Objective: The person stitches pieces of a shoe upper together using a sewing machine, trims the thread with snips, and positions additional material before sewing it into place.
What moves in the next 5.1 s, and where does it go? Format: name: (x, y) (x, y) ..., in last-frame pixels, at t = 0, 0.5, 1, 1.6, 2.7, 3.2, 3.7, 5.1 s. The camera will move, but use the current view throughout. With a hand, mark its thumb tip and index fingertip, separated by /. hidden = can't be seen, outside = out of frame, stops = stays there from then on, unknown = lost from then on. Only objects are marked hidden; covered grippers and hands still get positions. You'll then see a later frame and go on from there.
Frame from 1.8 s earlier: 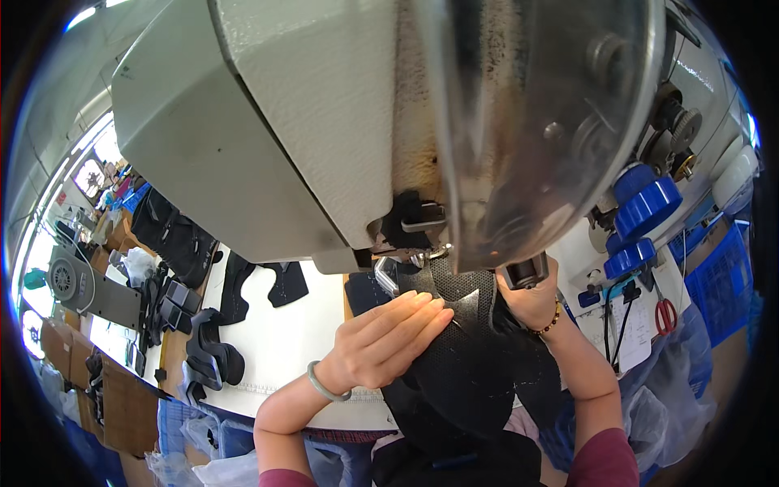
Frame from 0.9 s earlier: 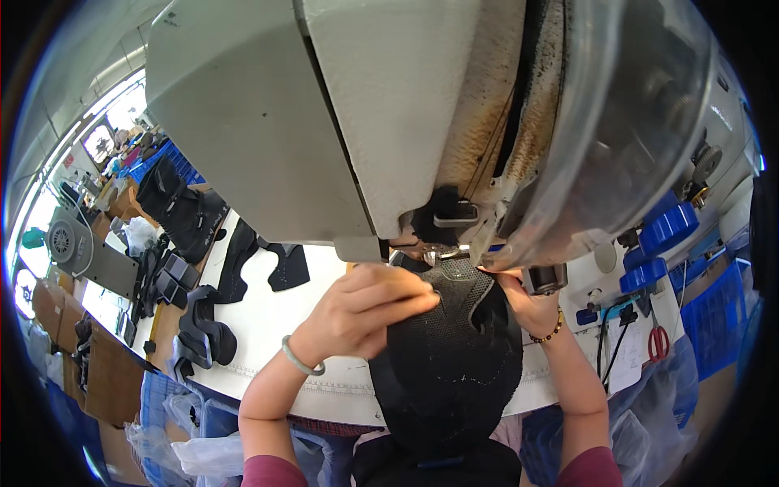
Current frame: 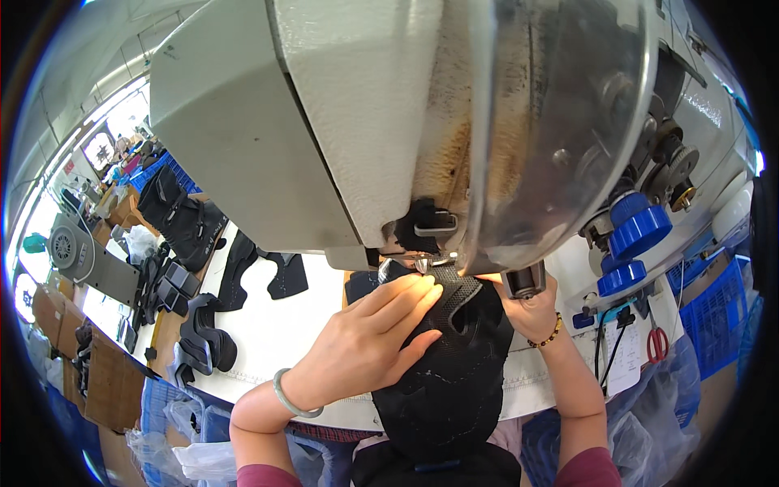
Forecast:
black mesh shoe upper: (450, 345) (453, 346) (445, 345) (443, 344) (432, 342) (432, 339) (432, 345) (441, 340)
left hand: (436, 333)/(433, 298) (435, 326)/(425, 291) (409, 310)/(419, 282) (399, 307)/(416, 282) (387, 286)/(402, 264) (387, 285)/(403, 264) (389, 286)/(398, 266) (415, 325)/(429, 289)
right hand: (490, 278)/(477, 270) (493, 289)/(470, 279) (494, 298)/(467, 291) (491, 307)/(466, 297) (485, 311)/(466, 296) (484, 310)/(466, 300) (471, 330)/(458, 309) (497, 300)/(462, 274)

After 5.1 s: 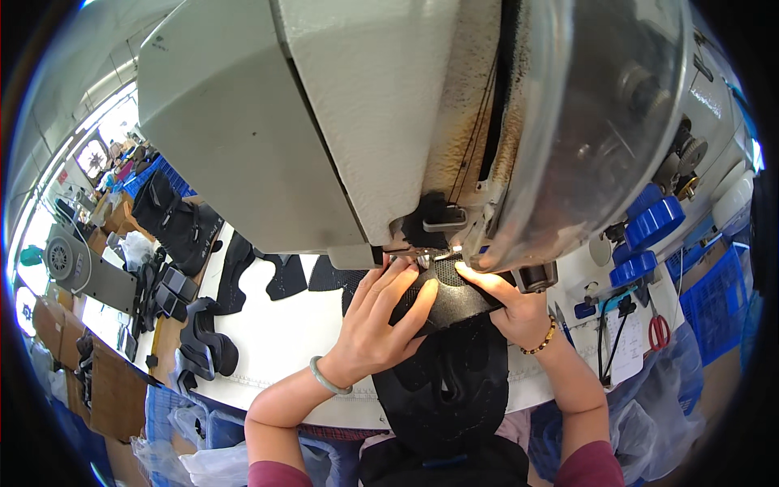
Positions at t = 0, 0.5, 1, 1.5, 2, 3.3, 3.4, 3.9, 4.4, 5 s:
black mesh shoe upper: (446, 336) (446, 336) (455, 334) (445, 333) (445, 338) (447, 343) (445, 344) (441, 349) (439, 350) (436, 342)
left hand: (420, 323)/(433, 286) (417, 325)/(430, 293) (423, 313)/(437, 289) (414, 305)/(431, 291) (426, 305)/(438, 286) (417, 309)/(435, 288) (418, 311)/(436, 290) (415, 309)/(435, 306) (411, 301)/(434, 298) (408, 303)/(428, 291)
right hand: (500, 294)/(465, 269) (505, 289)/(466, 273) (509, 291)/(467, 273) (500, 298)/(466, 274) (504, 320)/(502, 278) (469, 310)/(468, 276) (467, 312)/(467, 281) (461, 325)/(450, 316) (456, 329)/(443, 320) (451, 332)/(458, 339)

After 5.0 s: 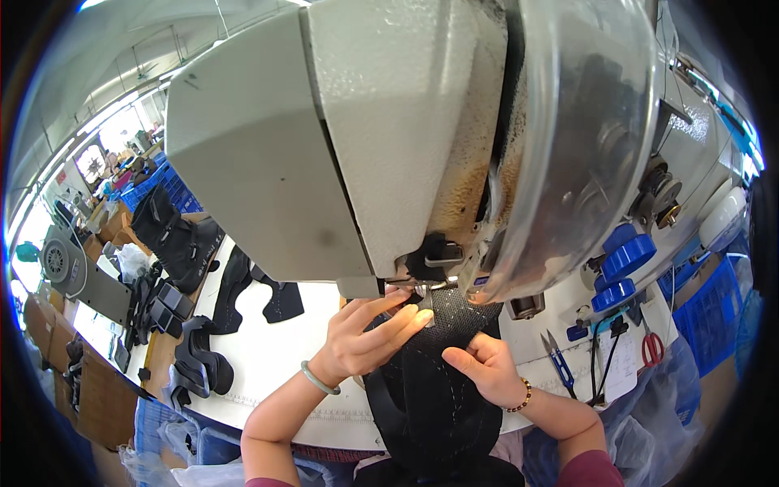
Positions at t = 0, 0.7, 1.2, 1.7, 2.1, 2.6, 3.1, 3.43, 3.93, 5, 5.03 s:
black mesh shoe upper: (431, 365) (437, 361) (451, 366) (494, 381) (427, 399) (416, 404) (414, 399) (401, 380) (436, 373) (457, 360) (456, 358)
left hand: (404, 329)/(423, 317) (399, 328)/(425, 313) (367, 343)/(386, 323) (404, 384)/(420, 380) (338, 346)/(341, 331) (240, 386)/(239, 383) (192, 338)/(185, 338) (138, 335)/(147, 333) (402, 370)/(392, 394) (412, 338)/(404, 316) (414, 338)/(404, 317)
right hand: (446, 356)/(453, 363) (514, 286)/(507, 272) (504, 264)/(518, 232) (568, 422)/(559, 398) (494, 452)/(477, 443) (446, 395)/(452, 345) (446, 373)/(457, 355) (450, 344)/(452, 335) (454, 342)/(445, 321) (477, 366)/(490, 369) (473, 369)/(483, 370)

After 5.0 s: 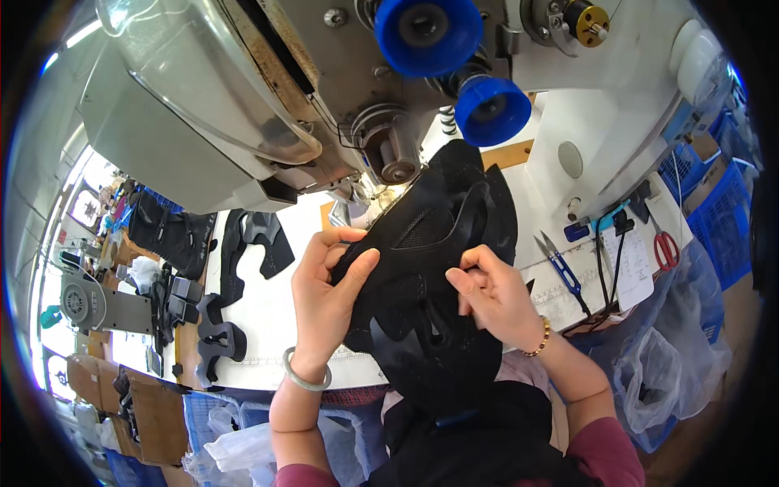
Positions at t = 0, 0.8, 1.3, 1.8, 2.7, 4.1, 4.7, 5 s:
black mesh shoe upper: (426, 270) (418, 274) (423, 261) (414, 273) (403, 267) (413, 269) (415, 272) (410, 279)
left hand: (373, 254)/(361, 235) (357, 257)/(343, 253) (354, 258)/(339, 251) (366, 253)/(344, 238) (371, 248)/(322, 209) (378, 238)/(371, 225) (372, 226)/(355, 219) (378, 267)/(379, 232)
right hand: (448, 280)/(464, 281) (440, 278)/(460, 262) (439, 284)/(467, 268) (439, 272)/(438, 260) (441, 272)/(436, 254) (440, 233)/(444, 222) (437, 227)/(436, 208) (416, 239)/(434, 240)

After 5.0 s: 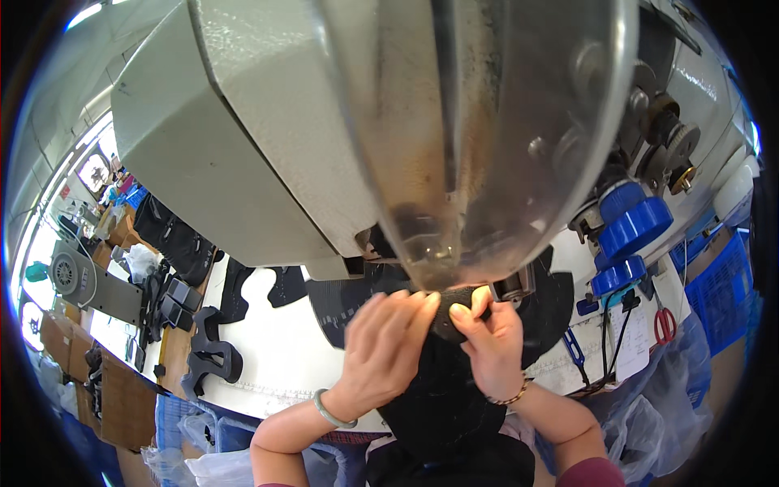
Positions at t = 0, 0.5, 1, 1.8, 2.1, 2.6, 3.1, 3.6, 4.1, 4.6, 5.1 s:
black mesh shoe upper: (444, 347) (452, 341) (458, 345) (465, 329) (464, 331) (456, 337) (453, 346) (445, 342) (441, 340) (438, 340) (438, 346)
left hand: (413, 331)/(423, 299) (411, 326)/(432, 297) (389, 320)/(422, 291) (493, 366)/(485, 363) (491, 361)/(484, 365) (445, 356)/(423, 365) (411, 328)/(415, 354) (397, 317)/(402, 347) (394, 297)/(397, 331) (389, 275)/(387, 316) (403, 306)/(387, 299)
right hand: (456, 309)/(472, 312) (509, 382)/(504, 353) (511, 341)/(515, 325) (500, 344)/(511, 329) (497, 331)/(489, 311) (498, 338)/(479, 315) (504, 334)/(494, 312) (494, 346)/(484, 315) (487, 337)/(473, 279) (480, 329)/(475, 269) (462, 326)/(464, 283)

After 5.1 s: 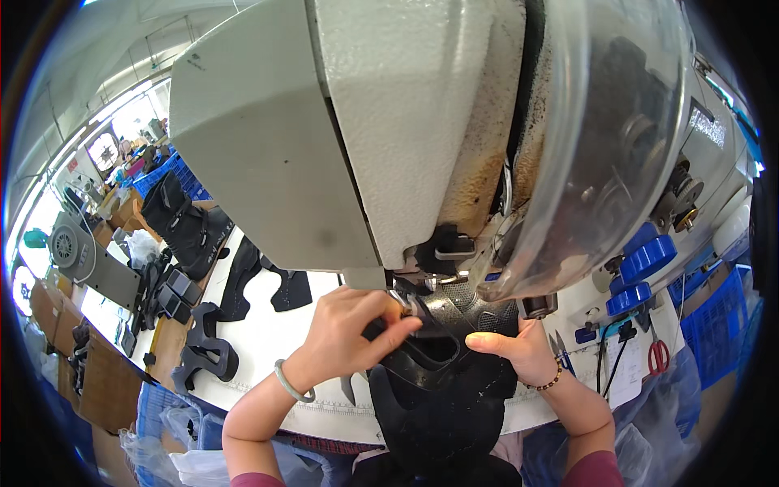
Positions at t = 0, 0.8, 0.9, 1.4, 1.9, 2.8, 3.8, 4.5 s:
black mesh shoe upper: (444, 363) (444, 375) (442, 377) (428, 376) (428, 370) (428, 370) (437, 374) (436, 370)
left hand: (415, 321)/(399, 314) (425, 364)/(437, 316) (420, 364)/(435, 319) (407, 348)/(429, 320) (407, 337)/(429, 311) (402, 335)/(422, 311) (407, 329)/(424, 299) (408, 334)/(425, 297)
right hand: (469, 345)/(472, 304) (451, 347)/(446, 333) (447, 347)/(443, 332) (435, 331)/(433, 348) (435, 326)/(432, 337) (438, 312)/(438, 322) (438, 336)/(427, 344) (447, 329)/(436, 336)

